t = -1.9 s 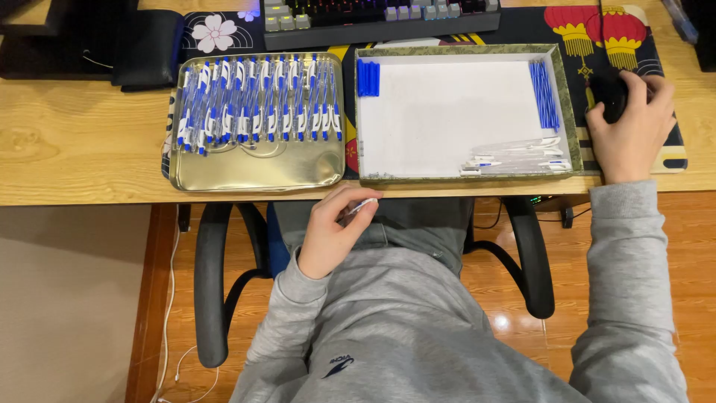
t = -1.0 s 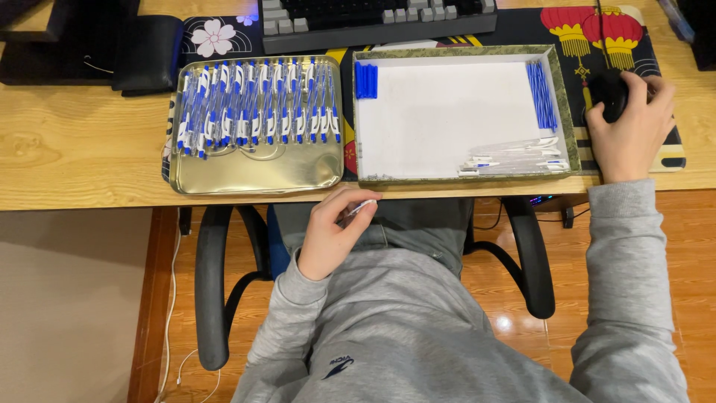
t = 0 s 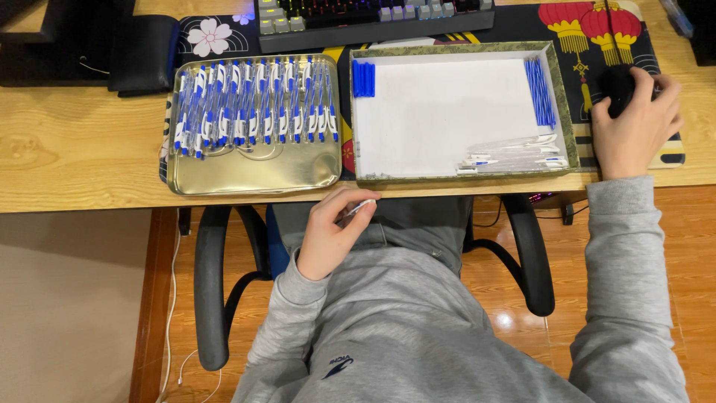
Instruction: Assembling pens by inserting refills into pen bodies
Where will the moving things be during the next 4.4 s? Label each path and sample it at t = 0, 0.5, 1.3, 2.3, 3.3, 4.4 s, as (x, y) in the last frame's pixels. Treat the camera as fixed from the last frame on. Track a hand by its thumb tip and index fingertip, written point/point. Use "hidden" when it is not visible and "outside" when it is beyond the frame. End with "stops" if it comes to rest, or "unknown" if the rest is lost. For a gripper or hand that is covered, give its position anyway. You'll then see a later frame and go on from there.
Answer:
black computer mouse: (619, 90) (618, 89) (618, 101) (616, 108) stops
left hand: (371, 204)/(379, 199) (372, 205)/(379, 200) (370, 204)/(377, 199) (372, 204)/(379, 200) (370, 201)/(374, 194) (372, 205)/(364, 179)
right hand: (608, 101)/(631, 74) (608, 101)/(631, 74) (629, 75)/(671, 55) (533, 101)/(543, 106) (474, 128)/(469, 126) (371, 135)/(366, 129)

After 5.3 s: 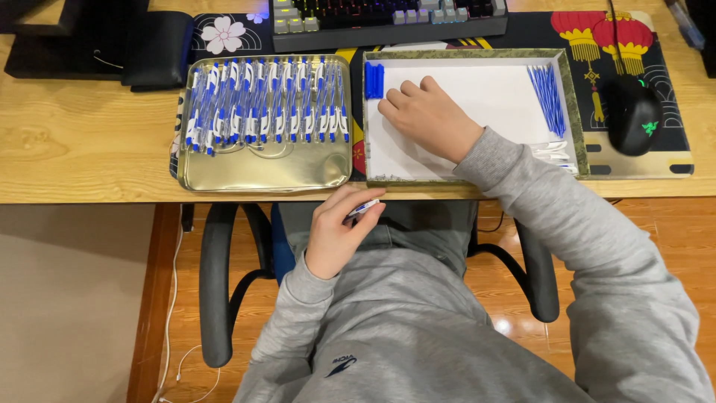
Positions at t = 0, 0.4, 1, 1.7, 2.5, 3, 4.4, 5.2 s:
black computer mouse: (631, 114) (631, 114) (631, 114) (631, 114) (631, 114) (631, 114) (623, 99) (625, 99)
clear pen barrel with white clip: (360, 210) (358, 210) (352, 205) (355, 211) (360, 216) (336, 214) (347, 211) (340, 210)
blue pen plunger: hidden (399, 117) (394, 189) (375, 197) (377, 209) (330, 197) (320, 189) (326, 188)
left hand: (381, 205)/(383, 190) (377, 202)/(380, 190) (368, 196)/(374, 190) (370, 202)/(375, 196) (376, 210)/(380, 199) (324, 189)/(343, 221) (319, 184)/(344, 195) (325, 194)/(346, 201)
right hand: (417, 117)/(399, 112) (413, 122)/(406, 118) (377, 196)/(366, 181) (384, 186)/(376, 188) (383, 209)/(369, 203) (539, 92)/(534, 73) (614, 103)/(633, 80) (616, 103)/(633, 80)

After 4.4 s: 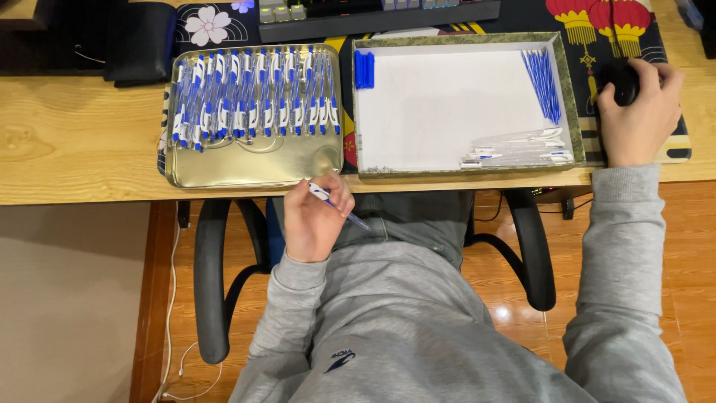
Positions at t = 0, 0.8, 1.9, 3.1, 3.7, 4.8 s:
black computer mouse: (620, 84) (621, 84) (615, 83) (617, 82) (621, 100) (621, 100)
clear pen barrel with white clip: (338, 206) (330, 205) (243, 108) hidden hidden hidden
clear pen barrel with white clip: hidden hidden hidden hidden (504, 144) (416, 177)
left hand: (308, 180)/(334, 190) (314, 190)/(336, 196) (254, 113)/(238, 84) (274, 83)/(256, 82) (281, 85)/(262, 56) (389, 200)/(386, 165)
right hand: (610, 88)/(629, 64) (612, 88)/(630, 64) (612, 87)/(629, 65) (607, 88)/(630, 61) (502, 153)/(491, 136) (414, 185)/(398, 177)

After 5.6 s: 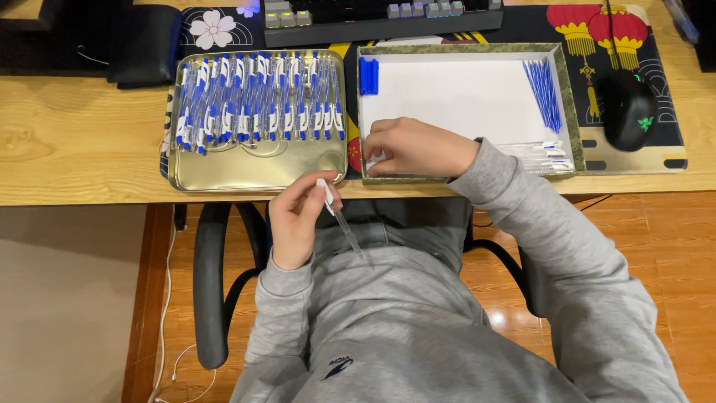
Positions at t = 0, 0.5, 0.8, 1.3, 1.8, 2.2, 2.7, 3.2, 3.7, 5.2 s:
clear pen barrel with white clip: (343, 222) (347, 217) (333, 210) (352, 209) (359, 214) (367, 216) (367, 213) (370, 216) (370, 214) (355, 206)
blue ink refill: hidden hidden hidden hidden hidden hidden hidden hidden (498, 87) (413, 186)
left hand: (322, 187)/(334, 175) (326, 187)/(338, 174) (326, 183)/(340, 173) (370, 205)/(371, 192) (376, 212)/(373, 199) (381, 216)/(378, 203) (380, 215)/(384, 204) (383, 218)/(386, 208) (387, 218)/(386, 208) (374, 199)/(376, 193)
right hand: (369, 172)/(369, 161) (369, 167)/(369, 164) (373, 161)/(368, 163) (374, 196)/(365, 198) (378, 207)/(367, 207) (382, 216)/(364, 206) (486, 97)/(510, 97) (500, 94)/(510, 87) (507, 97)/(519, 108) (434, 183)/(427, 179)

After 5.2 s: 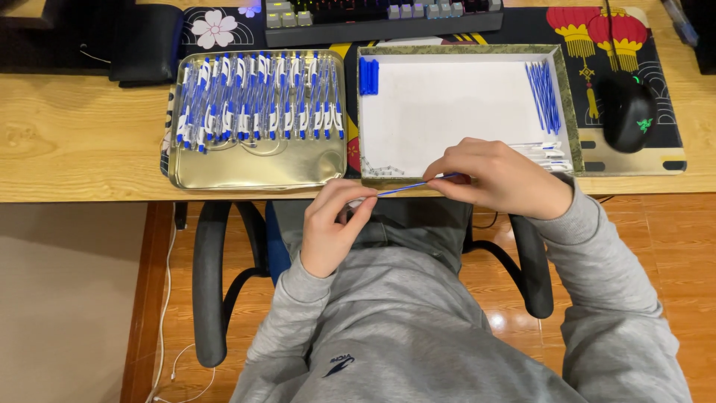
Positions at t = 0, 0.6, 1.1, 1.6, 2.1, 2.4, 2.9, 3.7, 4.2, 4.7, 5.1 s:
clear pen barrel with white clip: (354, 205) (372, 209) (371, 209) (377, 209) (377, 206) (375, 209) (375, 214) (377, 217) (357, 210) (362, 216) (360, 218)
blue ink refill: (412, 186) (408, 202) hidden hidden hidden hidden hidden hidden hidden hidden hidden
blue pen plunger: hidden hidden hidden hidden hidden hidden hidden (390, 72) (393, 138) (384, 206) (379, 212)
left hand: (372, 198)/(375, 192) (389, 208)/(392, 195) (386, 211)/(390, 201) (392, 210)/(395, 202) (390, 208)/(392, 197) (390, 209)/(392, 199) (389, 215)/(393, 205) (391, 219)/(396, 206) (374, 205)/(378, 194) (380, 214)/(383, 204) (378, 216)/(380, 206)
right hand: (433, 182)/(425, 178) (410, 204)/(412, 197) (547, 62)/(548, 65) (635, 72)/(641, 70) (649, 64)/(627, 82) (547, 73)/(556, 85) (403, 114)/(380, 83) (401, 97)/(393, 97) (393, 140)/(383, 128) (401, 201)/(389, 202) (397, 209)/(380, 210)

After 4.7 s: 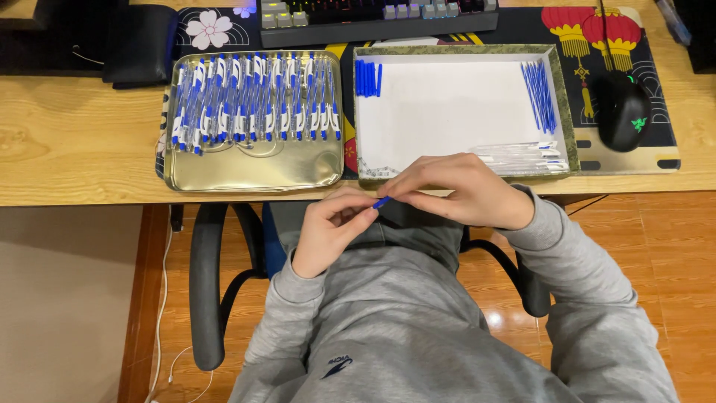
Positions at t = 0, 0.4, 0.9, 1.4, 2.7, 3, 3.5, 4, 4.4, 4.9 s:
black computer mouse: (621, 111) (621, 111) (621, 111) (618, 96) (616, 94) (624, 99) stops
clear pen barrel with white clip: (360, 214) (359, 216) (356, 209) (344, 218) (322, 206) (344, 210) (342, 208) (356, 208) (319, 173) (258, 122)
blue pen plunger: (383, 203) (378, 209) (363, 197) (320, 196) (317, 199) (325, 179) (342, 189) (368, 197) (330, 150) (250, 83)
left hand: (378, 211)/(382, 202) (377, 213)/(379, 203) (363, 204)/(368, 195) (318, 186)/(334, 220) (313, 189)/(326, 219) (321, 184)/(353, 198) (340, 210)/(368, 202) (353, 212)/(372, 185) (324, 180)/(322, 162) (257, 116)/(248, 94)
right hand: (400, 198)/(388, 199) (396, 206)/(379, 207) (444, 162)/(430, 153) (602, 83)/(623, 63) (600, 85)/(623, 63) (627, 82)/(642, 68) (631, 80)/(641, 71) (631, 80)/(637, 73) (635, 79)/(636, 71) (640, 79)/(646, 70)

